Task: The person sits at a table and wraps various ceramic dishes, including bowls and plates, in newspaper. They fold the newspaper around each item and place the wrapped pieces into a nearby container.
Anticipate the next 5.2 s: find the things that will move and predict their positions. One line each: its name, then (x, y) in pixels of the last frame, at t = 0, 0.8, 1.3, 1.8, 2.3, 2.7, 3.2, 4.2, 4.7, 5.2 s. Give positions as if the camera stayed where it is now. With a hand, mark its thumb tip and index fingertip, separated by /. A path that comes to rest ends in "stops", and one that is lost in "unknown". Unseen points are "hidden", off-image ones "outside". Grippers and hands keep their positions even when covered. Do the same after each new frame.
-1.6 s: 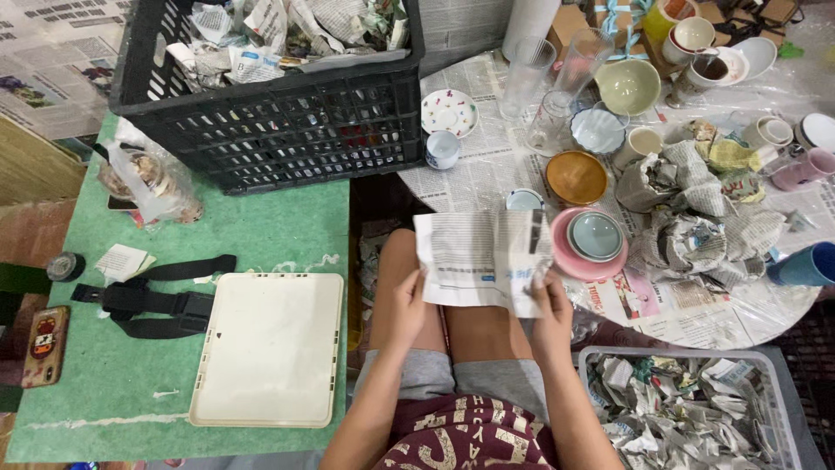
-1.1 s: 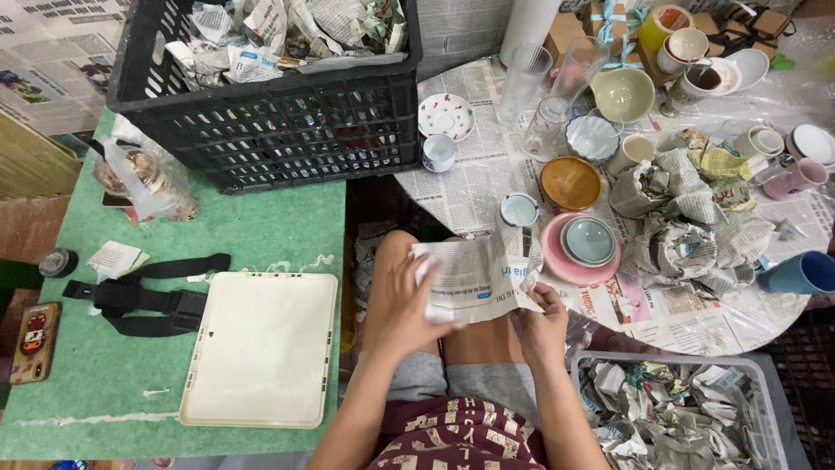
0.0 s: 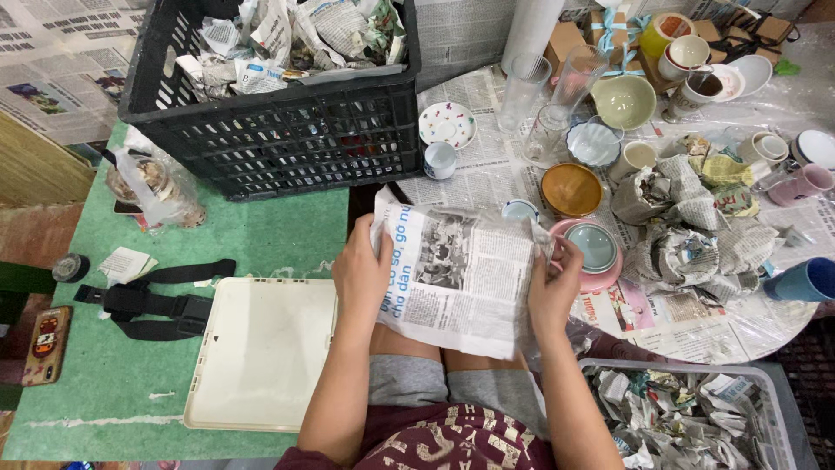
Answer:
newspaper sheet with blue headline: (457, 278) (441, 296) (437, 296) (438, 294) (447, 296) stops
small grey-blue dish: (592, 247) (592, 247) (592, 247) (592, 247) (592, 247) (592, 247) (595, 248) (574, 195) stops
pale blue-white saucer: (569, 248) (569, 248) (569, 248) (569, 248) (569, 248) (569, 248) (569, 248) (569, 248) (593, 247) (594, 245)
left hand: (387, 234)/(375, 222) (440, 286)/(421, 260) (472, 307)/(457, 263) (463, 296)/(455, 262) (477, 306)/(455, 261) (496, 311)/(490, 274) (495, 313)/(490, 281) (495, 316)/(490, 282) (507, 334)/(491, 282) (501, 324)/(493, 284)
right hand: (540, 257)/(556, 242) (497, 270)/(507, 247) (484, 283)/(482, 254) (470, 284)/(480, 253) (549, 274)/(549, 269) (605, 263)/(586, 276) (606, 264)/(593, 275) (582, 198)/(598, 204) (591, 265)/(593, 290) (608, 259)/(600, 270)

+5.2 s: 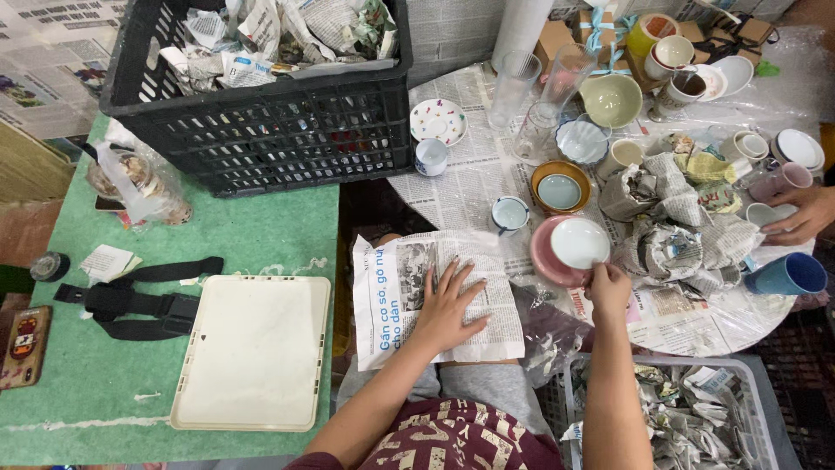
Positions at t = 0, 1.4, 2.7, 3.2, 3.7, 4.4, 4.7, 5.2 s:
newspaper sheet with blue headline: (437, 299) (425, 289) (445, 279) (449, 281) (466, 277) (452, 273) (455, 269) (455, 258)
pale blue-white saucer: (579, 243) (431, 288) hidden hidden hidden hidden hidden hidden
left hand: (489, 321)/(482, 281) (379, 282)/(379, 285) (428, 300)/(428, 283) (436, 303)/(440, 283) (451, 302)/(459, 285) (453, 290)/(442, 251) (431, 304)/(430, 268) (455, 293)/(450, 277)
right hand: (594, 256)/(585, 267) (465, 281)/(474, 286) (458, 260)/(464, 262) (469, 266)/(481, 262) (499, 278)/(495, 275) (460, 333)/(461, 290) (469, 302)/(465, 290) (469, 294)/(473, 271)

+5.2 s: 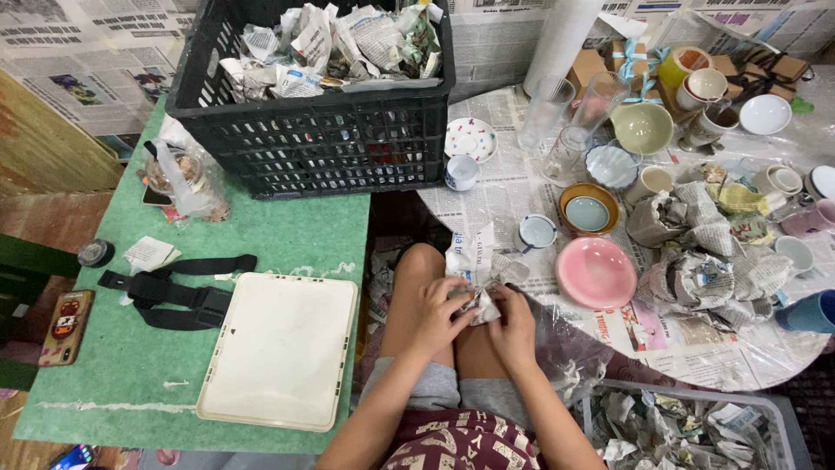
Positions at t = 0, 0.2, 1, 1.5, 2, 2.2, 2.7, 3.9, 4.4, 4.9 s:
left hand: (475, 312)/(471, 295) (474, 305)/(469, 292) (462, 302)/(455, 259) (458, 296)/(460, 262) (454, 294)/(462, 273) (453, 294)/(459, 268) (457, 294)/(461, 265) (464, 296)/(466, 263) (468, 286)/(467, 268) (466, 288)/(466, 275)
right hand: (489, 313)/(495, 291) (489, 315)/(488, 295) (483, 289)/(492, 269) (474, 288)/(481, 254) (482, 291)/(475, 269) (482, 287)/(506, 247) (499, 263)/(494, 255) (477, 295)/(479, 257) (485, 286)/(483, 248) (483, 286)/(479, 265)

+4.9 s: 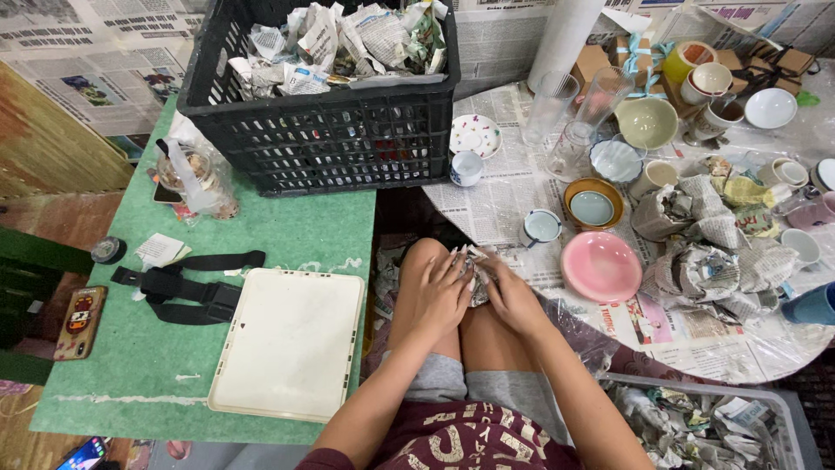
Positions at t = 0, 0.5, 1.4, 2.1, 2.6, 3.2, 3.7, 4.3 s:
newspaper sheet with blue headline: (472, 277) (470, 279) (471, 272) (479, 271) (482, 283) (507, 288) (721, 272) (763, 239)
left hand: (470, 284)/(469, 272) (466, 292)/(465, 260) (444, 276)/(439, 244) (470, 273)/(472, 267) (460, 262)/(478, 256) (480, 267)/(493, 265) (569, 280)/(567, 265) (573, 314)/(552, 275)
right hand: (486, 282)/(483, 261) (475, 309)/(476, 265) (482, 308)/(470, 277) (491, 298)/(486, 280) (511, 291)/(496, 280) (531, 309)/(534, 287) (724, 301)/(757, 286) (738, 266)/(741, 255)

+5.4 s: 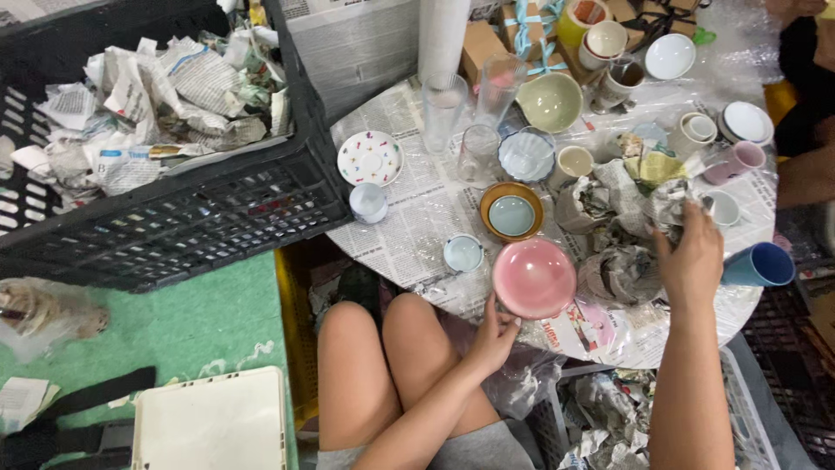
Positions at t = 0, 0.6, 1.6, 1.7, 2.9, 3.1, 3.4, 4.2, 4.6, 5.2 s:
newspaper sheet with blue headline: (673, 206) (685, 205) (662, 208) (654, 216) (663, 206) stops
small grey-blue dish: (510, 215) (510, 215) (510, 215) (510, 215) (455, 206) stops
pink plate: (534, 278) (530, 280) (533, 275) (533, 275) (533, 275) (533, 275) (534, 272) (524, 228) stops
small light blue cup with dark rim: (463, 253) (463, 253) (460, 253) (461, 254) (408, 226) stops
amber brown bowl: (511, 211) (511, 211) (511, 211) (511, 211) (457, 200) stops
left hand: (519, 320)/(492, 287) (510, 323)/(486, 288) (482, 302)/(439, 272) (475, 289)/(426, 254) (427, 242)/(388, 216) (426, 242)/(382, 214) (436, 241)/(384, 218) (476, 266)/(478, 250) (470, 260)/(449, 227) (473, 252)/(443, 222)
right hand: (655, 231)/(689, 205) (721, 213)/(727, 204) (684, 219)/(689, 201) (619, 222)/(626, 202) (455, 234)/(452, 225) (461, 245)/(459, 224) (522, 296)/(521, 297) (527, 254)/(526, 264) (465, 218)/(480, 191) (453, 211)/(464, 188)

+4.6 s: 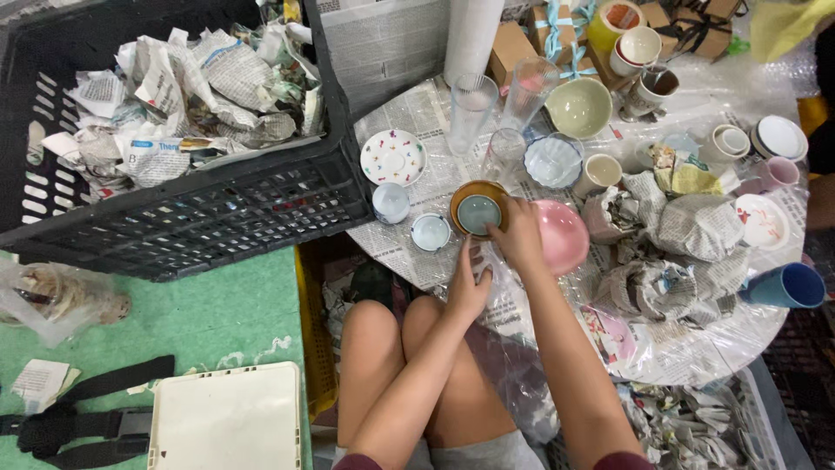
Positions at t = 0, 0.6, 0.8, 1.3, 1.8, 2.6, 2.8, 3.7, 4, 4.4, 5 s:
small grey-blue dish: (479, 214) (476, 215) (472, 216) (468, 218) (488, 275) (497, 292) stops
left hand: (490, 268)/(470, 233) (494, 260)/(464, 228) (490, 255)/(458, 223) (491, 251)/(473, 231) (469, 254)/(466, 240) (519, 327)/(526, 312) (561, 367)/(569, 359) (578, 433)/(569, 421) (577, 431)/(573, 418) (583, 446)/(579, 415) (585, 434)/(585, 399)
right hand: (487, 225)/(504, 198) (475, 216)/(487, 194) (462, 213)/(481, 201) (460, 216)/(472, 206) (484, 296)/(481, 278) (607, 375)/(632, 367) (612, 419)/(638, 394) (585, 409)/(595, 404) (590, 432)/(609, 408) (601, 403)/(607, 389) (596, 396)/(610, 379)

